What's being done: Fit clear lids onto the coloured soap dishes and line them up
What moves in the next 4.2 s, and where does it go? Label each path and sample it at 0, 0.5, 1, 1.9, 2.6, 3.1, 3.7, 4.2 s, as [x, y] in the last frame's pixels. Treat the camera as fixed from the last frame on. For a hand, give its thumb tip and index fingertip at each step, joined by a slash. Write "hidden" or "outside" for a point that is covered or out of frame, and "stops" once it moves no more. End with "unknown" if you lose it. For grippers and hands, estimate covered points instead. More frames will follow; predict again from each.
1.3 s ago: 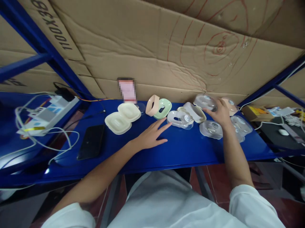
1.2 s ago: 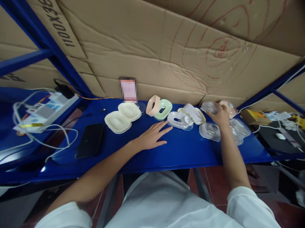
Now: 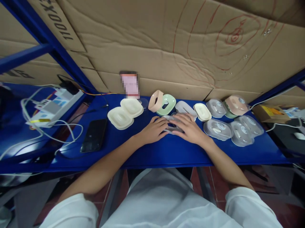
lavender slotted soap dish: [171, 124] [169, 125] [164, 118] [167, 116] [167, 119] [171, 128] [167, 125] [169, 125]
clear oval lid with sticker: [184, 119] [178, 122] [171, 125] [167, 133] [174, 135] [180, 123] [174, 122] [169, 123]
left hand: [168, 133]/[169, 129] [166, 133]/[167, 130] [160, 120]/[160, 120] [164, 123]/[164, 120] [165, 130]/[165, 126] [167, 138]/[167, 134] [164, 133]/[165, 119] [164, 133]/[168, 119]
right hand: [174, 131]/[169, 121] [175, 131]/[172, 118] [178, 128]/[173, 118] [173, 139]/[167, 128] [183, 144]/[178, 131] [186, 133]/[184, 122] [181, 132]/[179, 121] [174, 136]/[169, 120]

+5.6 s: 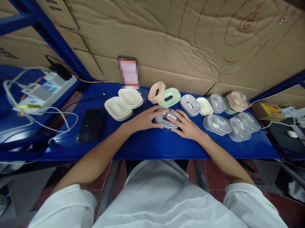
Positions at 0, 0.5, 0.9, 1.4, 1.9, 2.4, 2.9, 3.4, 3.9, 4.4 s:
lavender slotted soap dish: [167, 119] [167, 120] [167, 120] [168, 120] [168, 121] [170, 117] [168, 119] [160, 120] [163, 112] [128, 123]
clear oval lid with sticker: [168, 117] [169, 119] [168, 119] [170, 118] [170, 119] [174, 115] [174, 116] [186, 112] stops
cream oval tray: [204, 106] [204, 106] [204, 106] [204, 106] [204, 106] [204, 106] [204, 106] [203, 104] [208, 93] [165, 124]
left hand: [163, 128]/[168, 111] [162, 129]/[169, 111] [162, 128]/[168, 111] [163, 130]/[168, 111] [164, 130]/[169, 111] [166, 126]/[169, 107] [166, 129]/[168, 108] [156, 128]/[157, 120] [160, 119]/[158, 113] [129, 133]/[129, 125]
right hand: [172, 131]/[166, 117] [171, 130]/[165, 119] [171, 130]/[165, 118] [198, 106]/[195, 100] [184, 115]/[181, 106] [200, 112]/[200, 109] [174, 128]/[170, 114] [203, 106]/[202, 105] [204, 104]/[204, 104] [170, 138]/[168, 136]

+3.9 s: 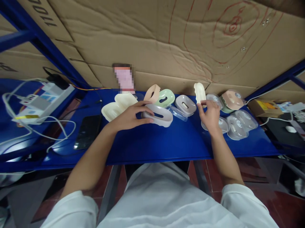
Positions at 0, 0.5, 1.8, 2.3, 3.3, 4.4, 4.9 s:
lavender slotted soap dish: [158, 115] [124, 128] [157, 140] [156, 138] [164, 130] [197, 104] [197, 104]
lavender slotted soap dish: [185, 105] [185, 105] [185, 105] [185, 105] [185, 105] [179, 114] [178, 111]
clear oval lid with sticker: [178, 113] [178, 113] [170, 121] [155, 137] [164, 128] [197, 102] [197, 102]
cream oval tray: [200, 94] [158, 127] [154, 141] hidden hidden hidden hidden
left hand: [155, 122]/[154, 117] [125, 138]/[124, 130] [150, 151]/[152, 135] [151, 151]/[146, 128] [150, 149]/[146, 127] [164, 129]/[168, 125] [163, 133]/[164, 131]
right hand: [199, 104]/[199, 105] [167, 140]/[165, 138] [169, 134]/[164, 123] [164, 143]/[158, 131] [170, 141]/[165, 125] [179, 123]/[177, 118] [182, 118]/[179, 112]

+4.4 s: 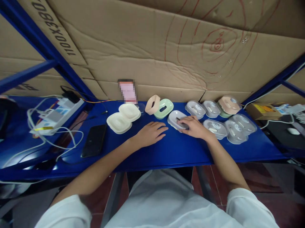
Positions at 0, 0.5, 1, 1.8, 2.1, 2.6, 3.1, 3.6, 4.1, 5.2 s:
lavender slotted soap dish: [178, 120] [177, 118] [164, 128] [162, 130] [162, 130] [161, 130] [163, 127] [164, 127] [163, 127] [198, 105]
clear oval lid with sticker: hidden hidden hidden hidden hidden [174, 108] [165, 124] [164, 125] [163, 126] [198, 103]
green slotted soap dish: [164, 108] [164, 108] [164, 108] [164, 108] [159, 104] [158, 107] stops
left hand: [164, 135]/[169, 131] [164, 139]/[164, 137] [162, 137]/[162, 132] [157, 125]/[159, 117] [159, 127]/[160, 117] [160, 132]/[161, 122] [160, 136]/[160, 114] [160, 134]/[161, 118] [160, 135]/[161, 119] [159, 131]/[162, 119]
right hand: [178, 129]/[176, 124] [181, 124]/[178, 119] [167, 140]/[161, 134] [173, 120]/[169, 119] [171, 116]/[164, 110] [173, 112]/[175, 106] [175, 132]/[173, 122] [168, 138]/[163, 123] [167, 139]/[161, 126] [177, 122]/[176, 112]

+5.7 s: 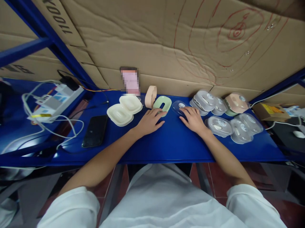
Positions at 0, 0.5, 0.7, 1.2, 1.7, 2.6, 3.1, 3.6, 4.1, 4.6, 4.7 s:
green slotted soap dish: [162, 105] [163, 108] [163, 110] [173, 121] [174, 117] [172, 118] [171, 118] [176, 109] [172, 116] stops
peach slotted soap dish: [151, 97] [154, 98] [156, 100] [157, 106] [158, 107] [156, 107] [153, 106] stops
cream oval tray: [131, 104] [131, 104] [131, 104] [131, 104] [131, 104] [131, 104] [131, 101] [146, 96] [163, 124] stops
left hand: [164, 120]/[166, 112] [154, 108]/[154, 103] [153, 108]/[157, 105] [152, 115]/[159, 108] [157, 113]/[158, 110] [154, 111]/[155, 109] [142, 109]/[140, 108] [148, 109]/[148, 105] [159, 127]/[162, 127] [162, 128]/[168, 119] [162, 129]/[167, 120]
right hand: [180, 117]/[179, 109] [173, 124]/[166, 115] [172, 124]/[165, 115] [171, 132]/[168, 126] [174, 127]/[168, 123] [174, 127]/[169, 120] [174, 127]/[170, 120] [178, 117]/[178, 113] [174, 125]/[172, 119] [175, 126]/[170, 119] [174, 126]/[169, 119]

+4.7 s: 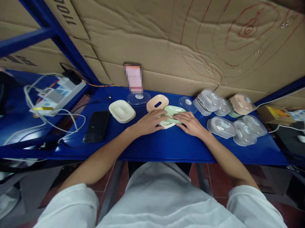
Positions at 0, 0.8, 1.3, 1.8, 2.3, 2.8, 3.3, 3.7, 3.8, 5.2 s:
cream oval tray: [167, 122] [167, 121] [167, 125] [168, 124] hidden hidden hidden hidden hidden [173, 124]
left hand: [164, 127]/[170, 119] [165, 128]/[171, 116] [165, 128]/[169, 121] [165, 129]/[170, 122] [166, 130]/[169, 123] [165, 129]/[167, 123] [164, 125]/[168, 119] [164, 123]/[168, 118] [164, 123]/[168, 118] [169, 130]/[169, 112]
right hand: [176, 125]/[171, 118] [178, 123]/[171, 116] [174, 128]/[171, 120] [178, 124]/[171, 119] [176, 125]/[170, 120] [174, 127]/[169, 122] [175, 126]/[171, 120] [175, 127]/[171, 118] [176, 125]/[171, 117] [176, 123]/[177, 115]

